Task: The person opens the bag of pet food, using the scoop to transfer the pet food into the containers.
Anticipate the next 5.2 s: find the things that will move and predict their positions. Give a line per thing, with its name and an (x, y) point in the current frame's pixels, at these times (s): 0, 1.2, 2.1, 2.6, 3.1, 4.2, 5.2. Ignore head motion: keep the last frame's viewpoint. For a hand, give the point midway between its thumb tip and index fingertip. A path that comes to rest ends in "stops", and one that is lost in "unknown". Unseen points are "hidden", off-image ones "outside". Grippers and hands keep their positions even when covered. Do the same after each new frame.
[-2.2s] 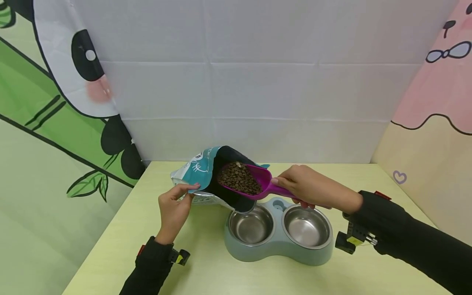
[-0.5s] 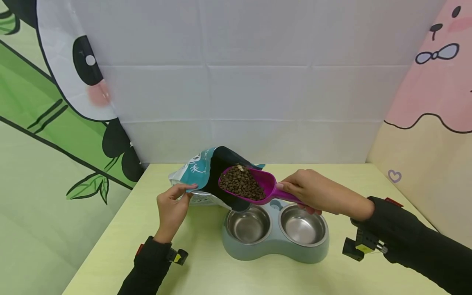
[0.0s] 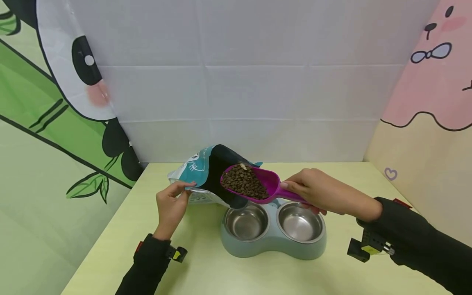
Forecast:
magenta plastic scoop: (263, 185) (281, 186) (296, 186) (308, 188) (318, 193) (331, 209) (332, 224)
right hand: (277, 195) (296, 197) (310, 196) (321, 197) (331, 200) (344, 217) (342, 227)

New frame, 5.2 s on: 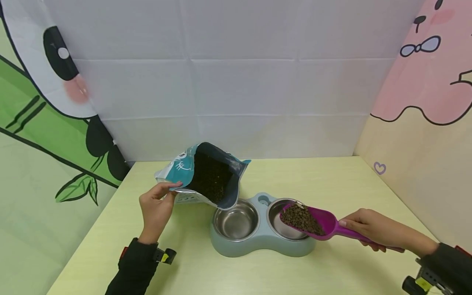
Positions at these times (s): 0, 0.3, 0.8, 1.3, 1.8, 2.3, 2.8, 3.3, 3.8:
magenta plastic scoop: (322, 223) (323, 225) (323, 224) (321, 222) (322, 220) (325, 218) (329, 213) (328, 209) hidden
right hand: (331, 225) (331, 225) (332, 225) (330, 221) (329, 218) (331, 215) (335, 210) (334, 207) unknown

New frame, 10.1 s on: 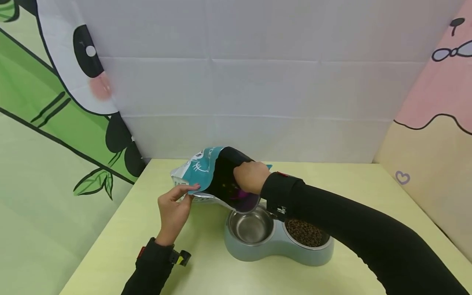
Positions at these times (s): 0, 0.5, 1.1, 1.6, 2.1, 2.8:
magenta plastic scoop: (239, 192) (236, 190) (232, 188) (230, 184) (228, 183) hidden
right hand: (236, 182) (232, 184) (229, 182) stops

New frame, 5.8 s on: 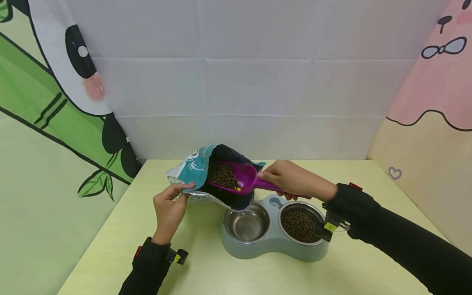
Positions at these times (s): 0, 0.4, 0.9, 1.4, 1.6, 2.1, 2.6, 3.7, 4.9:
magenta plastic scoop: (245, 179) (250, 178) (256, 178) (262, 177) (267, 178) (286, 176) (306, 177) (314, 199) (283, 215)
right hand: (255, 183) (260, 182) (267, 181) (274, 181) (280, 181) (301, 180) (321, 181) (330, 199) (294, 210)

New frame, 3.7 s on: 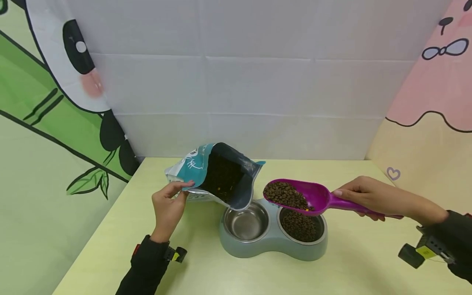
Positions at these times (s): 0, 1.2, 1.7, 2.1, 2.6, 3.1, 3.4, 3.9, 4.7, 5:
magenta plastic scoop: (313, 198) (282, 214) (279, 213) (280, 212) (280, 211) (276, 209) (274, 208) (270, 204) (274, 200) (286, 194)
right hand: (329, 199) (293, 210) (291, 207) (291, 206) (287, 203) (282, 201) (279, 202) (275, 199) (285, 196) (299, 191)

